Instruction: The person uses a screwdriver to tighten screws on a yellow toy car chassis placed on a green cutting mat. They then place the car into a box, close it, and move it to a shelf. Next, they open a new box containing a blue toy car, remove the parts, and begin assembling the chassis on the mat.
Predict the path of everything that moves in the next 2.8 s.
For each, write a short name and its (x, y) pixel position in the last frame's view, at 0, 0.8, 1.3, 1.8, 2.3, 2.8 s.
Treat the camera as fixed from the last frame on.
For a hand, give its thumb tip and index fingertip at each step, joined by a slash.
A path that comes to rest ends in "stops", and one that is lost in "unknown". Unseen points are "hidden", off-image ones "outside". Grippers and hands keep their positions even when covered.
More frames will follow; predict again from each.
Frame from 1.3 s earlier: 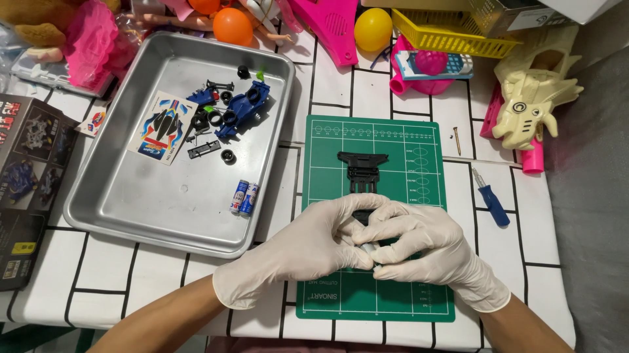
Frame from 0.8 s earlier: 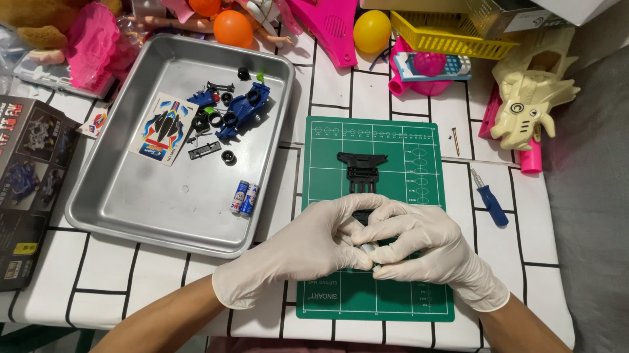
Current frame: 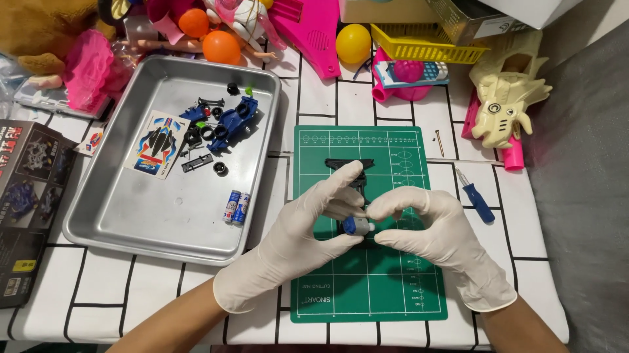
small silver motor with blue end cap: (357, 227) (362, 243) (337, 267) stops
left hand: (361, 238)/(356, 168) (343, 225)/(346, 171) (201, 137)/(199, 124) (189, 156)/(183, 146) (194, 151)/(190, 141) (228, 163)/(232, 162)
right hand: (376, 239)/(374, 213) (361, 250)/(364, 244) (340, 268)/(338, 266) (345, 261)/(344, 249) (350, 247)/(347, 235) (364, 222)/(360, 213)

